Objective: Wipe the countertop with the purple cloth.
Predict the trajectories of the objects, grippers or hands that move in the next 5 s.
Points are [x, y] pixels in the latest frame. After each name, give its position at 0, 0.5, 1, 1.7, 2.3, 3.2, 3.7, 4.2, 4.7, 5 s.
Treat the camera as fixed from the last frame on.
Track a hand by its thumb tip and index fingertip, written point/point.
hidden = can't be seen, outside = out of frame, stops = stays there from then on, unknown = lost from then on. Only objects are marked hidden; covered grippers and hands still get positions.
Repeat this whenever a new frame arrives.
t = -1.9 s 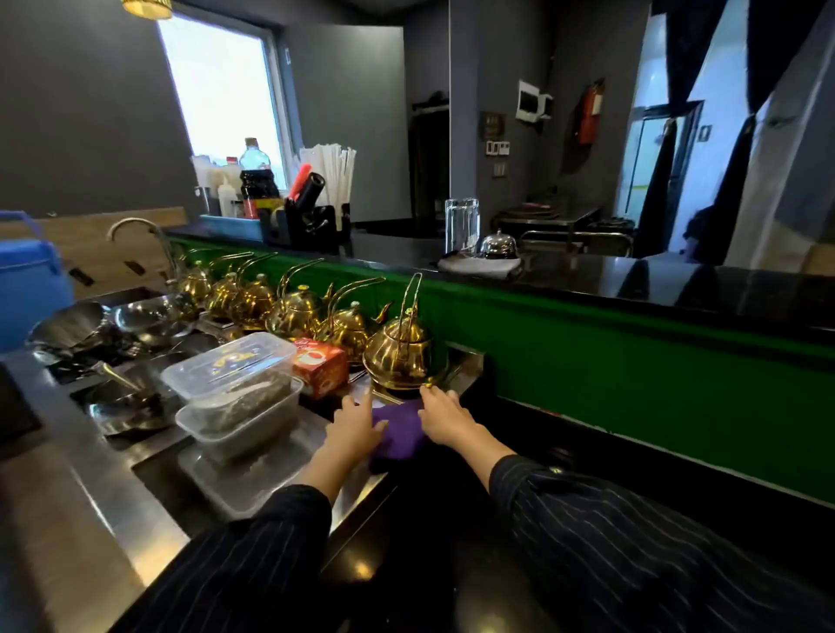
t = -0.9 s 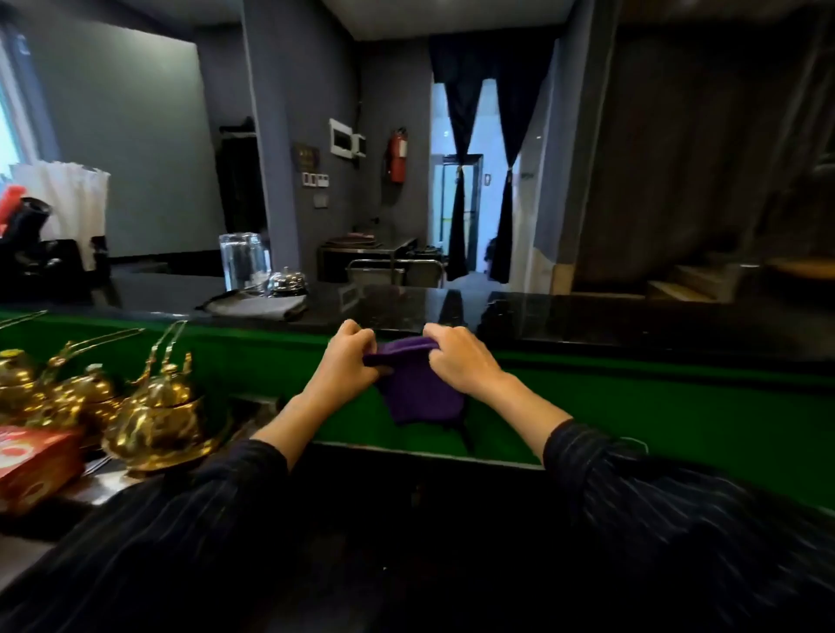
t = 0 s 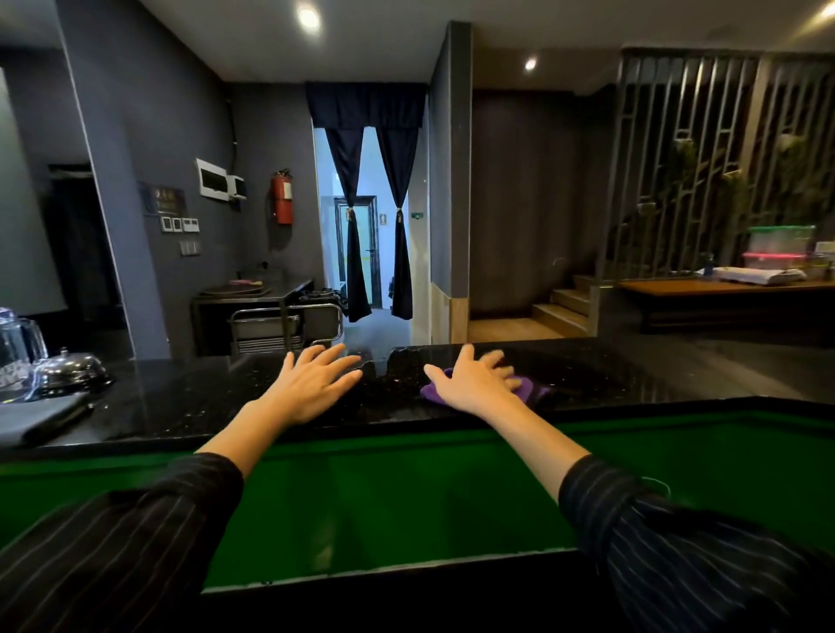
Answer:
purple cloth: [485, 389] [437, 366] [439, 355] [422, 350] [394, 360] [405, 366] [403, 376] [392, 384] [370, 394] [387, 394]
left hand: [360, 372]/[360, 357] [353, 375]/[346, 354] [344, 374]/[347, 356] [346, 376]/[351, 360] [340, 374]/[344, 363] [315, 389]/[327, 375] [313, 390]/[324, 375] [287, 400]/[295, 388] [277, 412]/[275, 390] [279, 421]/[279, 393]
right hand: [432, 366]/[472, 349] [395, 372]/[408, 356] [440, 343]/[446, 349] [396, 338]/[412, 345] [354, 355]/[366, 341] [355, 360]/[385, 347] [351, 365]/[388, 351] [361, 380]/[374, 366] [319, 392]/[323, 372] [344, 384]/[375, 360]

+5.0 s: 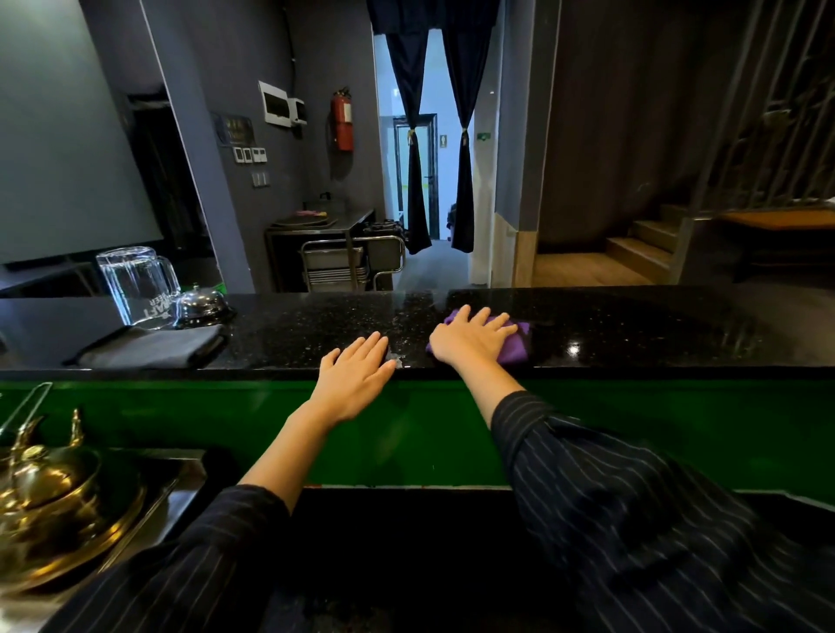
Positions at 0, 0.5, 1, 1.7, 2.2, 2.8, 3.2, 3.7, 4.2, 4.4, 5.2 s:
purple cloth: [483, 339] [460, 357] [589, 351] [622, 355] [647, 313] [571, 321] [574, 341] [431, 329] [355, 314] [328, 332] [373, 332]
left hand: [389, 361]/[384, 334] [392, 372]/[377, 333] [528, 349]/[512, 318] [545, 343]/[529, 341] [557, 339]/[555, 324] [546, 326]/[538, 323] [368, 340]/[363, 332] [309, 340]/[322, 330] [280, 332]/[299, 316] [269, 335]/[279, 332] [322, 352]/[311, 333]
right hand: [443, 328]/[470, 305] [410, 358]/[422, 344] [539, 336]/[544, 316] [576, 345]/[570, 322] [601, 304]/[614, 291] [527, 320]/[530, 300] [522, 327]/[555, 308] [383, 324]/[395, 307] [302, 317]/[321, 300] [307, 337]/[305, 317] [342, 338]/[343, 319]

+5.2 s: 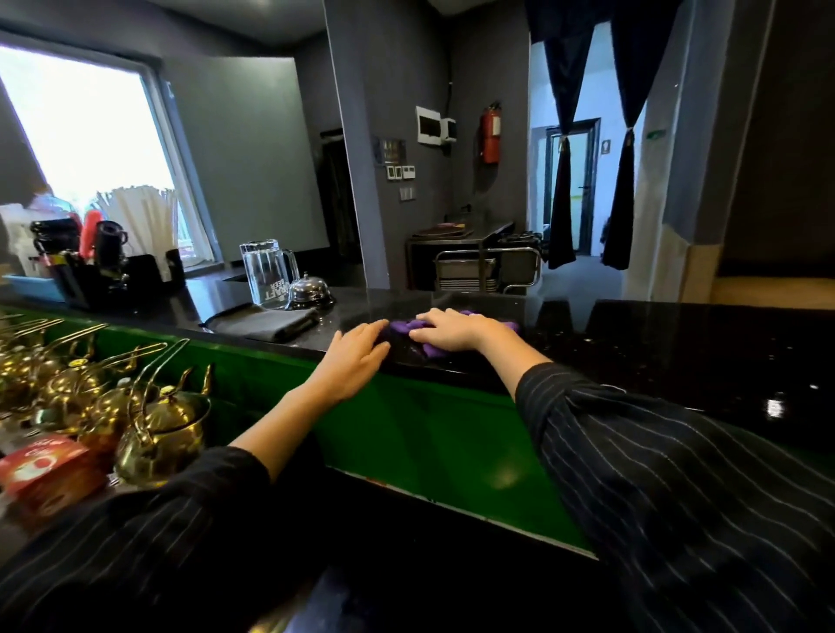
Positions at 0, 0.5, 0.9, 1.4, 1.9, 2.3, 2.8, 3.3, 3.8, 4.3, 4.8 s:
purple cloth: [450, 332] [524, 343] [803, 390] outside outside outside [654, 322] [610, 337] [489, 309] [436, 314] [412, 312]
left hand: [388, 343]/[385, 324] [451, 330]/[443, 329] [642, 377]/[637, 356] [828, 358]/[786, 341] [832, 377]/[805, 349] [711, 347]/[699, 350] [555, 330]/[563, 325] [435, 339]/[446, 331] [432, 336]/[441, 320] [401, 334]/[401, 329] [398, 333]/[394, 333]
right hand: [413, 332]/[423, 315] [468, 338]/[477, 323] [716, 365]/[728, 343] outside outside [770, 343]/[765, 323] [594, 314]/[620, 301] [555, 332]/[571, 318] [444, 307]/[462, 297] [422, 315]/[426, 303] [373, 312]/[386, 299]

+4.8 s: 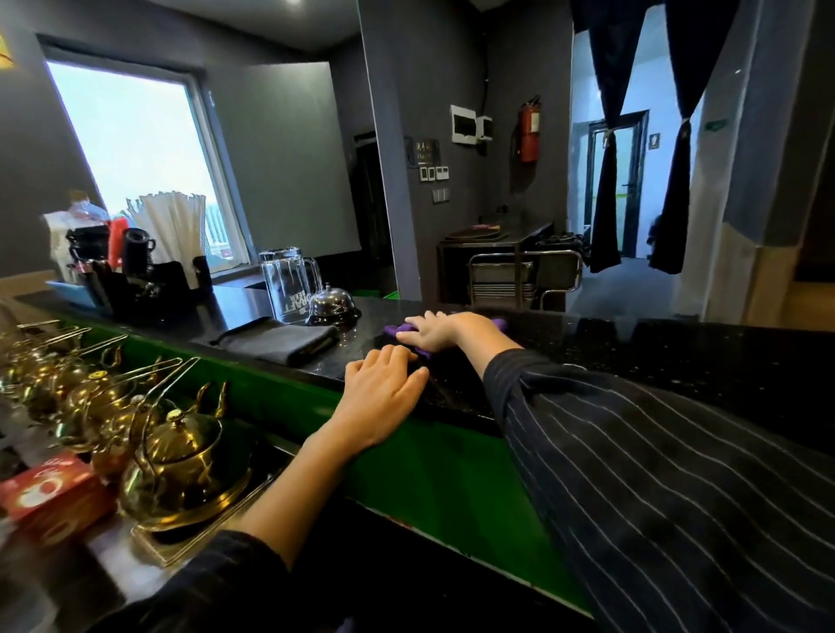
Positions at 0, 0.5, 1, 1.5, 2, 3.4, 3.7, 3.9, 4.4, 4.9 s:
purple cloth: [441, 333] [454, 361] [417, 354] [411, 347] [410, 335] [391, 340] [413, 371] [395, 369] [476, 389] [407, 352]
left hand: [423, 364]/[418, 361] [382, 350]/[382, 332] [359, 322]/[356, 316] [448, 350]/[421, 321] [423, 337]/[423, 318] [385, 352]/[399, 325] [424, 378]/[440, 348] [400, 365]/[414, 345] [498, 390]/[502, 355] [441, 355]/[425, 338]
right hand: [395, 333]/[412, 316] [396, 363]/[419, 348] [357, 352]/[395, 339] [427, 385]/[499, 359] [424, 386]/[471, 358] [422, 385]/[479, 361] [419, 422]/[470, 363] [486, 457]/[519, 360] [512, 471]/[546, 379] [497, 467]/[532, 376]

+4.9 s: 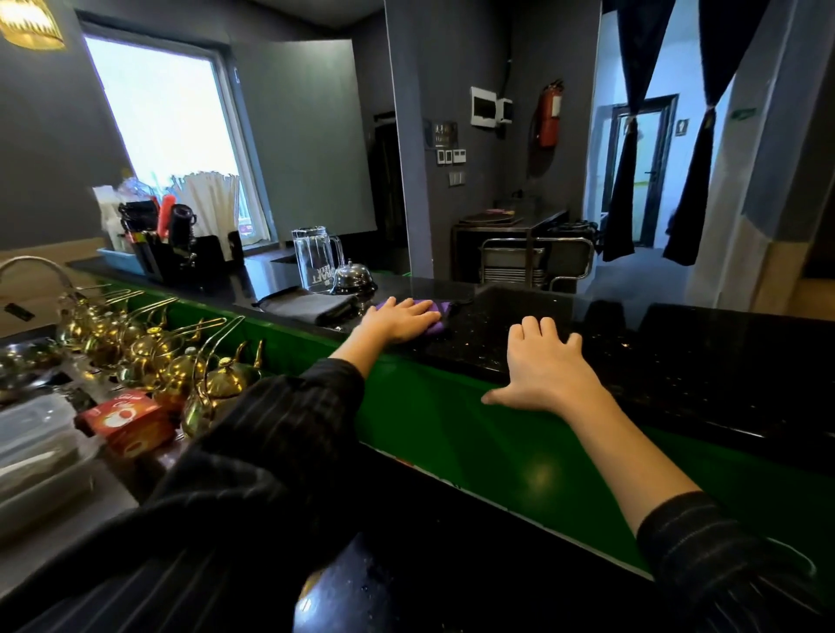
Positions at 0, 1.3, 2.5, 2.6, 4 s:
purple cloth: [415, 316] [429, 303] [403, 331] stops
left hand: [442, 318]/[431, 306] [436, 304]/[442, 290] [412, 334]/[419, 312] [398, 328]/[414, 309] [418, 328]/[421, 310]
right hand: [478, 400]/[512, 336] [418, 370]/[449, 321] [445, 347]/[481, 326] [449, 345]/[482, 326] [438, 351]/[482, 329]

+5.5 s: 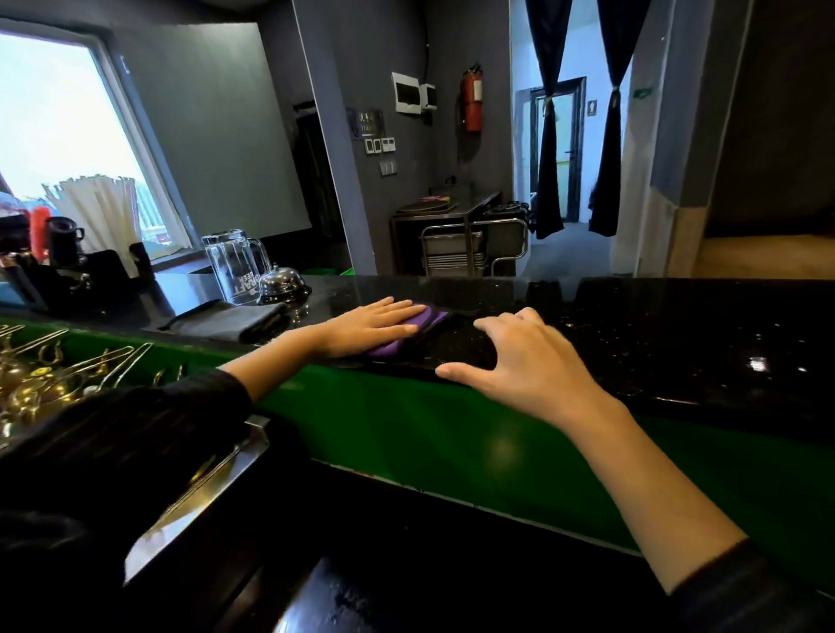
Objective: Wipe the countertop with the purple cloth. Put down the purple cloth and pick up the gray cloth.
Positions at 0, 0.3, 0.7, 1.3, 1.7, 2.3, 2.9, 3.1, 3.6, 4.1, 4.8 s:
purple cloth: [402, 329] [405, 318] [448, 365] [489, 308] [479, 309] [590, 306] [514, 331] [533, 346] [490, 469] [230, 606] [114, 578]
left hand: [417, 331]/[420, 306] [428, 321]/[419, 303] [463, 359]/[466, 326] [530, 312]/[504, 295] [478, 312]/[488, 288] [597, 316]/[606, 290] [565, 330]/[541, 312] [621, 397]/[569, 339] [484, 481]/[533, 455] [205, 578]/[213, 585] [60, 599]/[59, 584]
right hand: [434, 369]/[475, 322] [468, 403]/[523, 343] [518, 421]/[563, 336] [557, 426]/[605, 343] [557, 424]/[599, 335] [549, 421]/[596, 339] [660, 426]/[725, 354] [659, 425]/[729, 356] [538, 470]/[536, 418] [247, 610]/[299, 540] [146, 550]/[182, 513]

